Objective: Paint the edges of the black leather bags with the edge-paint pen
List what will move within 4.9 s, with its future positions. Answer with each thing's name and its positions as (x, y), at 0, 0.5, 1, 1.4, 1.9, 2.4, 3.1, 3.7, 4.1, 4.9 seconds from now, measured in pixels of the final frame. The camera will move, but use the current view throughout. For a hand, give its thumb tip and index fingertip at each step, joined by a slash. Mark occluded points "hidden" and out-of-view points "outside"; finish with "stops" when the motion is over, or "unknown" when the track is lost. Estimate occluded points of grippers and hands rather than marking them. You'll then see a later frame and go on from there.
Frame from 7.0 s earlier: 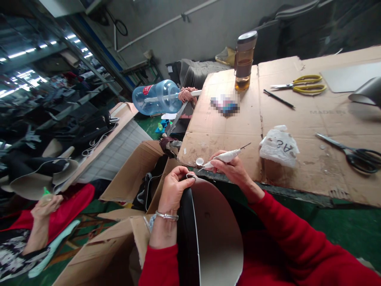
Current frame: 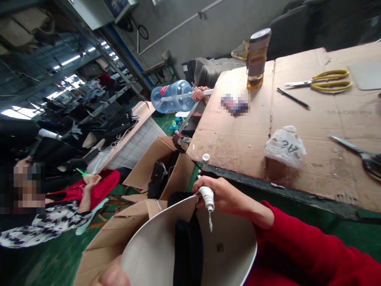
white edge-paint pen: (207, 197) (209, 198) (201, 193) (196, 192) (213, 177) (223, 154) (220, 160) (228, 150) (225, 152) (224, 153)
black leather bag with beige lining: (190, 245) (192, 241) (189, 230) (195, 231) (203, 213) (213, 197) (212, 196) (214, 197) (214, 200) (215, 200)
right hand: (197, 205)/(193, 194) (196, 205)/(195, 198) (189, 196)/(189, 191) (189, 193)/(188, 188) (201, 173)/(198, 165) (209, 155)/(211, 155) (208, 159)/(209, 160) (213, 153)/(214, 157) (211, 156)/(214, 162) (213, 155)/(216, 163)

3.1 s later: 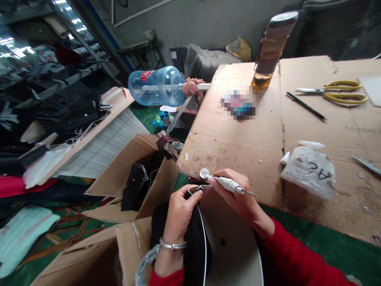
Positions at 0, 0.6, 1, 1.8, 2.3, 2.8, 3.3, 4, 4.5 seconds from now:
white edge-paint pen: (229, 184) (241, 172) (237, 174) (236, 175) (232, 175) (228, 179) (228, 181) (238, 176) (236, 177)
black leather bag with beige lining: (219, 240) (223, 244) (223, 250) (226, 253) (221, 248) (221, 250) (222, 250) (222, 252) (224, 254)
left hand: (204, 191)/(204, 190) (210, 193)/(209, 192) (212, 197)/(211, 196) (213, 203)/(212, 206) (207, 195)/(206, 192) (205, 194)/(201, 184) (204, 193)/(199, 186) (204, 195)/(199, 186) (206, 196)/(200, 186)
right hand: (211, 181)/(212, 182) (221, 175)/(220, 179) (218, 179)/(220, 186) (221, 178)/(224, 188) (215, 177)/(215, 177) (212, 180)/(213, 180) (211, 181)/(213, 182) (221, 179)/(220, 184) (218, 183)/(220, 187)

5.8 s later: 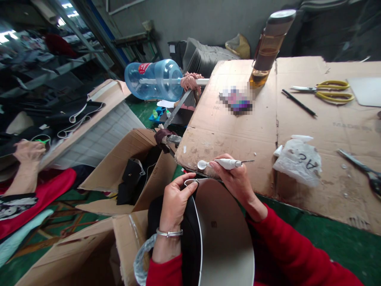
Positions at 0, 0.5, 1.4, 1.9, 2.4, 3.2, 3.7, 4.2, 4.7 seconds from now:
white edge-paint pen: (228, 164) (226, 163) (246, 173) (227, 211) (192, 263) outside (209, 276) (222, 216) (208, 225)
black leather bag with beige lining: (214, 233) (215, 234) outside outside outside outside outside outside outside
left hand: (199, 182)/(195, 175) (200, 184)/(196, 176) outside unknown
right hand: (212, 164)/(213, 167) (212, 164)/(214, 169) (232, 164)/(233, 158) (205, 212)/(206, 199) (177, 285)/(178, 258) outside (201, 284)/(185, 283) (200, 231)/(207, 213) (187, 241)/(195, 225)

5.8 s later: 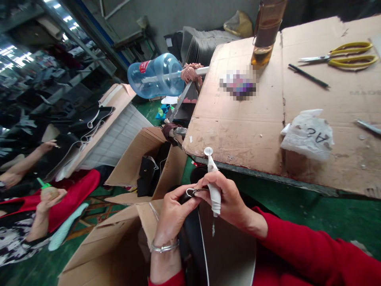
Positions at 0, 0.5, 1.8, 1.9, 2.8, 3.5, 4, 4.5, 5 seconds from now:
white edge-paint pen: (214, 189) (233, 167) (240, 145) (239, 147) (235, 149) (233, 147) (232, 152) (236, 147) (236, 150)
black leather bag with beige lining: (215, 245) (216, 228) (218, 203) (218, 204) (221, 206) stops
left hand: (200, 197)/(200, 187) (204, 187)/(203, 187) (211, 167)/(210, 167) (212, 167)/(211, 167) (217, 171)/(218, 172) (207, 167)/(207, 168) (208, 167)/(204, 162) (205, 167)/(199, 165) (207, 168)/(202, 166)
right hand: (199, 195)/(203, 188) (217, 165)/(214, 153) (222, 147)/(221, 151) (222, 150)/(222, 155) (220, 154)/(224, 164) (217, 149)/(217, 150) (214, 154)/(214, 152) (219, 149)/(219, 151) (220, 156)/(220, 162)

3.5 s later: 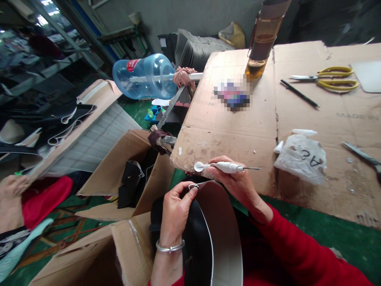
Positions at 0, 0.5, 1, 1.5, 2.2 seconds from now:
white edge-paint pen: (227, 167) (225, 172) (230, 167) (230, 170) (226, 188)
black leather bag with beige lining: (210, 236) (210, 237) (210, 238) (212, 240) (210, 244)
left hand: (198, 187)/(197, 186) (198, 187)/(194, 179) (195, 187)/(188, 184) (198, 189)/(192, 185) (193, 189)/(183, 186)
right hand: (209, 169)/(209, 168) (206, 174)/(206, 171) (211, 169)/(211, 170) (212, 177)/(213, 183) (205, 200)/(203, 191)

